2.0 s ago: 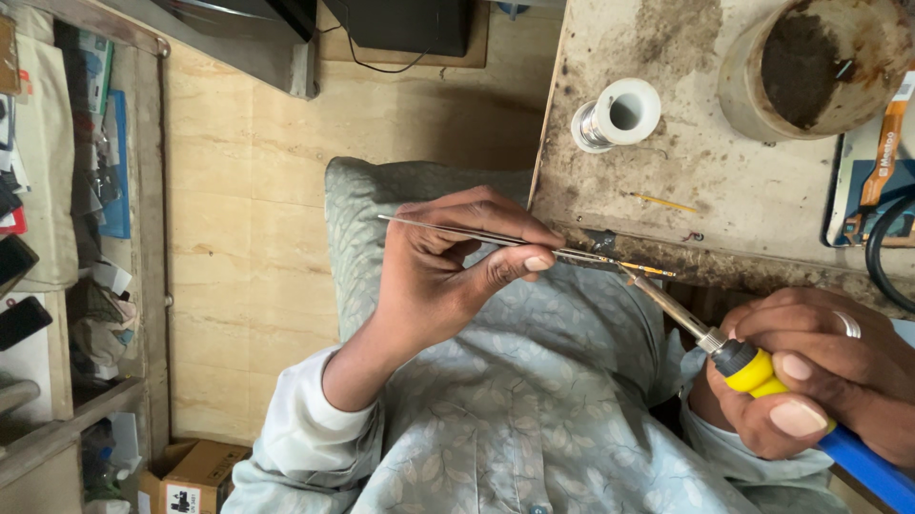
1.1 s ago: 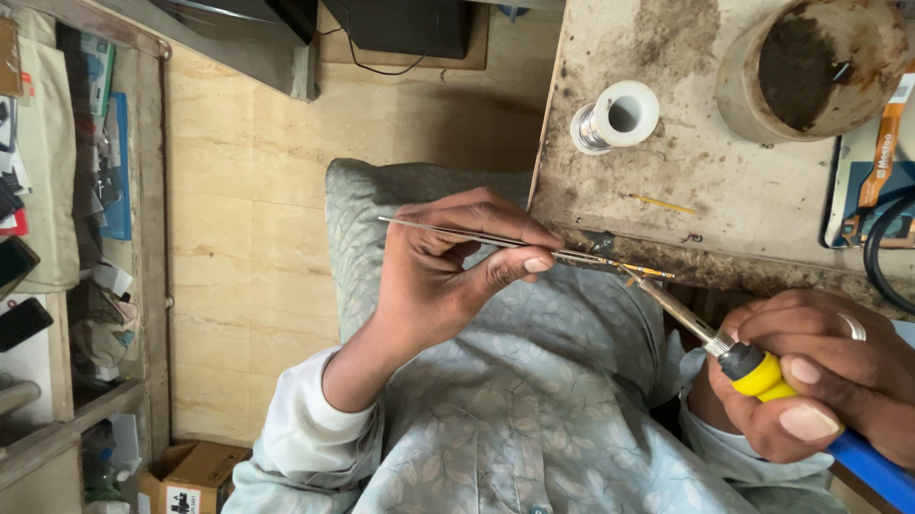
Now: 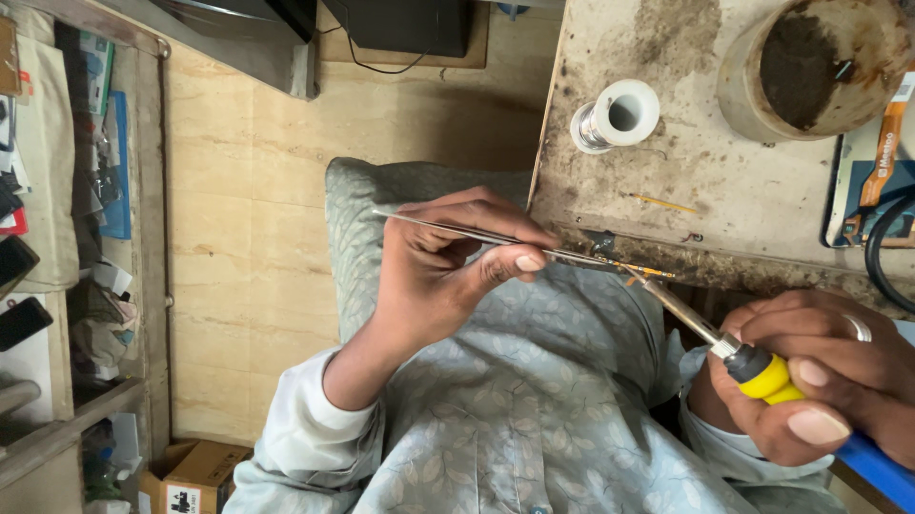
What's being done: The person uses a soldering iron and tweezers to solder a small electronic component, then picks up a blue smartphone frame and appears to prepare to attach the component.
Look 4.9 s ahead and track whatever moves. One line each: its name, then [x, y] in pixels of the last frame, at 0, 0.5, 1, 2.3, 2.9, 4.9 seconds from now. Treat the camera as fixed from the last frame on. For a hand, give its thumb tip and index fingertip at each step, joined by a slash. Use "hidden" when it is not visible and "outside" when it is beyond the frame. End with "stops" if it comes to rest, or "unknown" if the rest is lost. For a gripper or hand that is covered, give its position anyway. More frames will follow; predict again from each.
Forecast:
blue and yellow soldering iron: [761, 374] [816, 293] [799, 275] [792, 261] [792, 259] hidden
metal tweezers: [489, 237] [406, 259] [389, 283] [379, 285] [378, 285] hidden
left hand: [536, 260]/[542, 240] [471, 272]/[470, 256] [448, 308]/[451, 276] [435, 312]/[439, 282] [434, 314]/[438, 282] unknown
right hand: [804, 426]/[813, 370] [855, 325]/[906, 300] [872, 279]/[828, 284] [852, 268]/[814, 269] [855, 267]/[825, 257] outside/[914, 370]

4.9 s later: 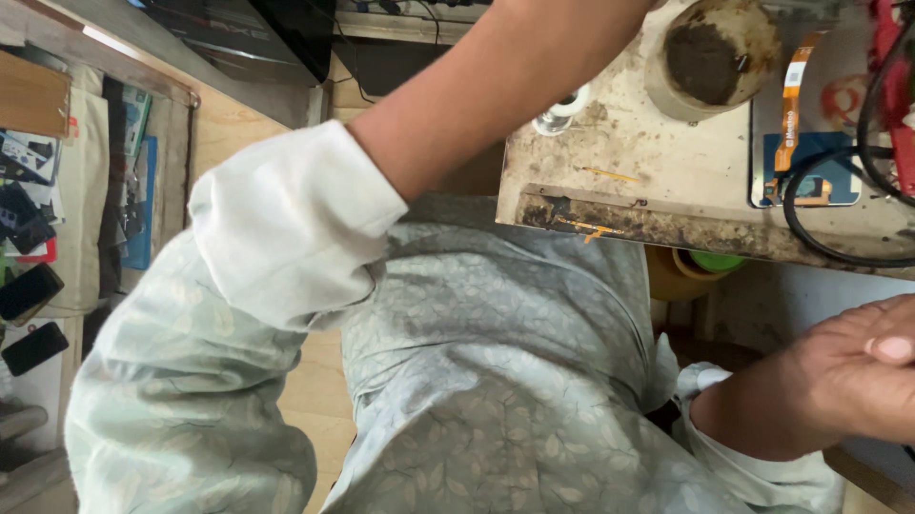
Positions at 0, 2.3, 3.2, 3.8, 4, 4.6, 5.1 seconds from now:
blue and yellow soldering iron: hidden hidden [751, 250] [748, 236] [746, 276] [702, 306] [711, 313]
small orange flex cable: [593, 230] hidden [596, 239] [548, 224] [547, 225] [544, 233] [546, 235]
right hand: outside/[892, 359] outside/[885, 346] [678, 283]/[809, 262] [696, 279]/[798, 245] [738, 321]/[798, 275] [710, 328]/[745, 291] [749, 328]/[751, 298]

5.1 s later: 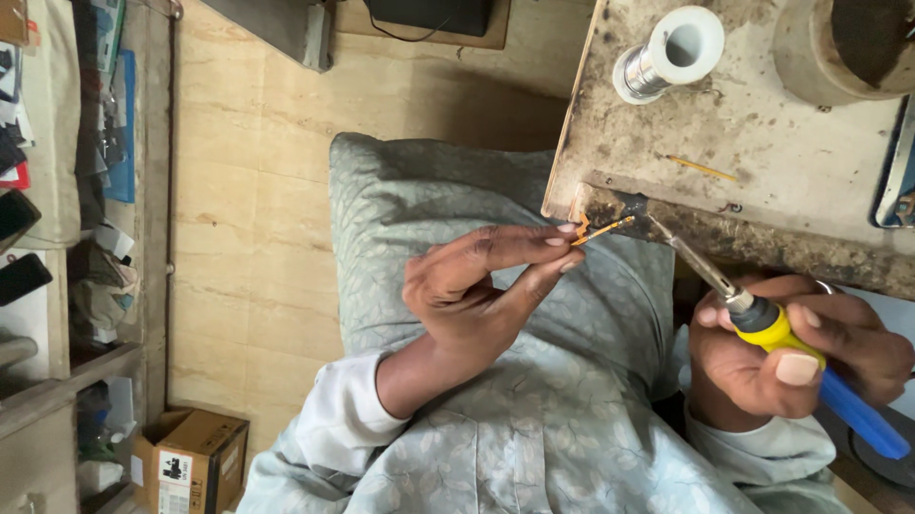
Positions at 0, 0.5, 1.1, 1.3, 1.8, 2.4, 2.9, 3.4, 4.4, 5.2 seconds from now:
blue and yellow soldering iron: [766, 327] [749, 325] [745, 325] [746, 326] [744, 324] [743, 325] [743, 324] [742, 323] [746, 324] [740, 321]
right hand: [812, 351]/[817, 315] [790, 352]/[795, 324] [788, 354]/[790, 319] [790, 354]/[789, 316] [793, 351]/[789, 312] [790, 361]/[789, 316] [792, 363]/[787, 314] [785, 364]/[779, 311] [789, 362]/[784, 318] [761, 351]/[764, 302]

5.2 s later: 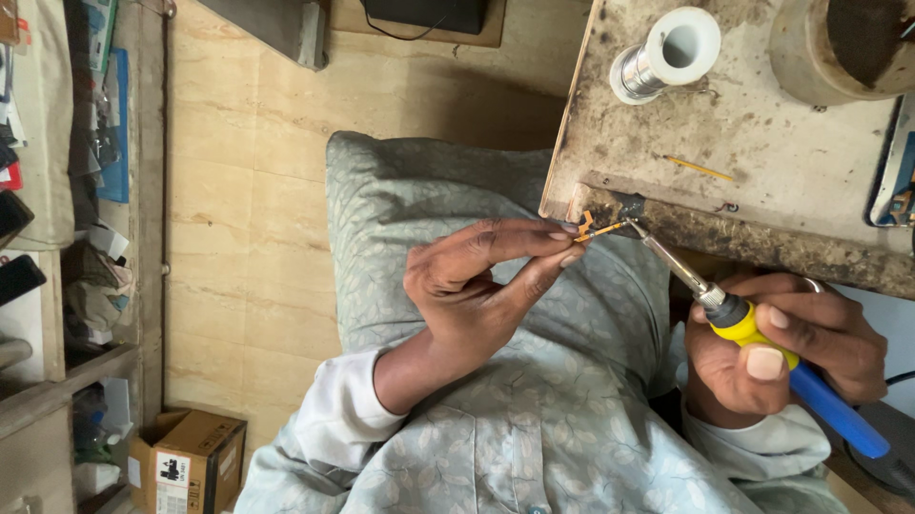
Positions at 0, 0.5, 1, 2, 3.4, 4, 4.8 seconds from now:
blue and yellow soldering iron: [736, 320] [740, 320] [739, 325] [737, 324] [878, 295] [777, 272] [766, 266]
small orange flex cable: [598, 231] [598, 231] [598, 232] [598, 231] [611, 262] [631, 304] [634, 313]
left hand: [571, 253]/[555, 236] [571, 254]/[555, 237] [568, 253]/[556, 237] [566, 251]/[554, 238] [570, 282]/[559, 269] [590, 328]/[579, 315] [612, 350]/[595, 337]
right hand: [758, 350]/[760, 301] [779, 360]/[784, 313] [786, 364]/[784, 313] [783, 360]/[775, 313] [834, 372]/[891, 316] [689, 315]/[765, 281] [688, 321]/[749, 282]

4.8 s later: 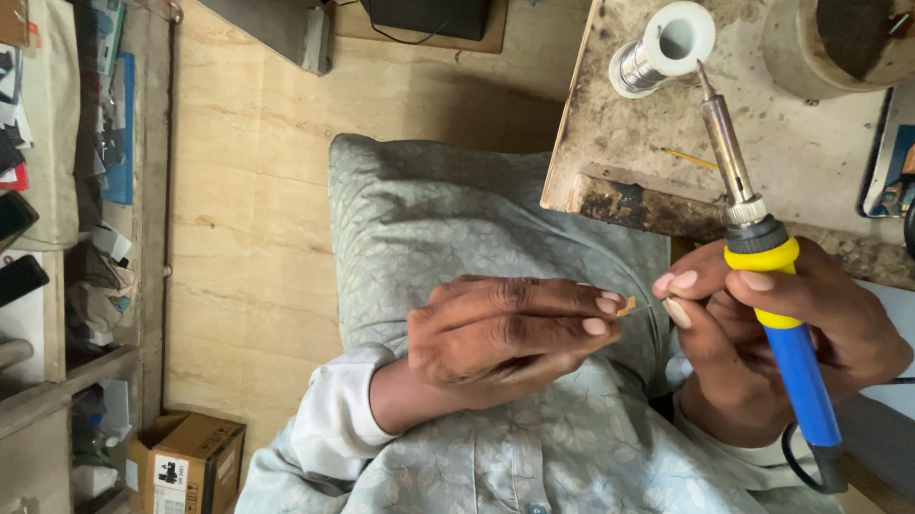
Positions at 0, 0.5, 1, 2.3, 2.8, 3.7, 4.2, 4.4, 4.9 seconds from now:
blue and yellow soldering iron: [763, 258] [901, 355] [822, 320] [751, 334] [745, 334] [752, 335] [798, 343] [725, 320] [815, 316]
small orange flex cable: [633, 304] [613, 281] [596, 222] [602, 216] [603, 216] [602, 216] [592, 221] [574, 226] [602, 215]
left hand: [612, 339]/[596, 325] [575, 300]/[562, 284] [563, 246]/[554, 235] [563, 230]/[556, 208] [566, 230]/[559, 217] [565, 228]/[559, 218] [550, 231]/[541, 225] [535, 239]/[527, 229] [567, 231]/[556, 223]
right hand: [687, 315]/[746, 273] [842, 373]/[833, 329] [847, 350]/[800, 299] [790, 398]/[810, 343] [766, 372]/[775, 338] [796, 389]/[802, 344] [823, 383]/[823, 337] [754, 353]/[744, 324] [837, 306]/[826, 278]

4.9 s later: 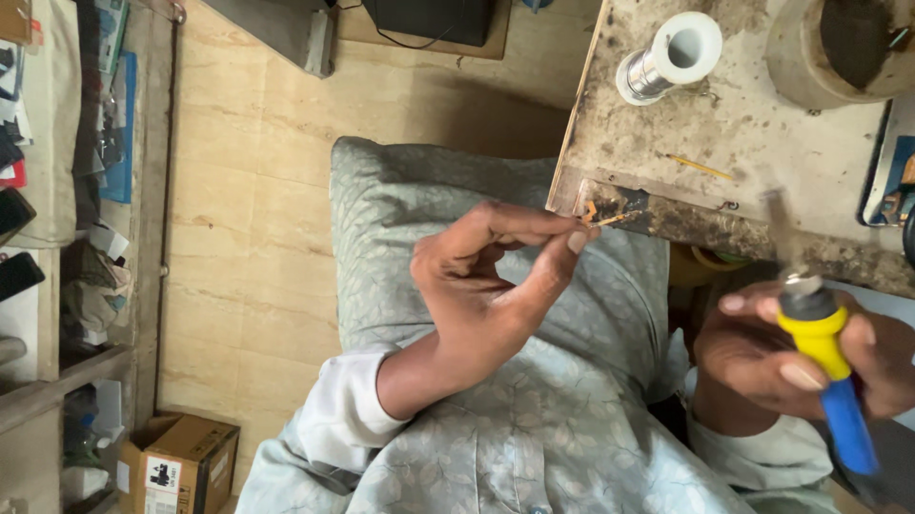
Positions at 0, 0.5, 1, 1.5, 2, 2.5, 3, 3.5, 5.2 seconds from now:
blue and yellow soldering iron: [814, 323] [750, 346] [776, 358] [779, 348] [772, 350] [761, 346] [783, 352] [794, 356] hidden
small orange flex cable: [606, 220] [612, 218] [610, 216] [614, 216] [628, 218] [628, 217] [621, 219] [619, 220] [531, 260]
left hand: [571, 235]/[561, 227] [581, 232]/[568, 221] [568, 223]/[558, 225] [576, 226]/[568, 227] [595, 236]/[591, 231] [593, 235]/[588, 233] [580, 228]/[567, 231] [569, 226]/[559, 229] [487, 265]/[472, 261]
right hand: [835, 313]/[825, 285] [809, 418]/[815, 351] [828, 412]/[784, 344] [821, 409]/[794, 334] [815, 372]/[788, 342] [746, 361]/[737, 339] [832, 379]/[769, 318] [827, 401]/[783, 349] unknown

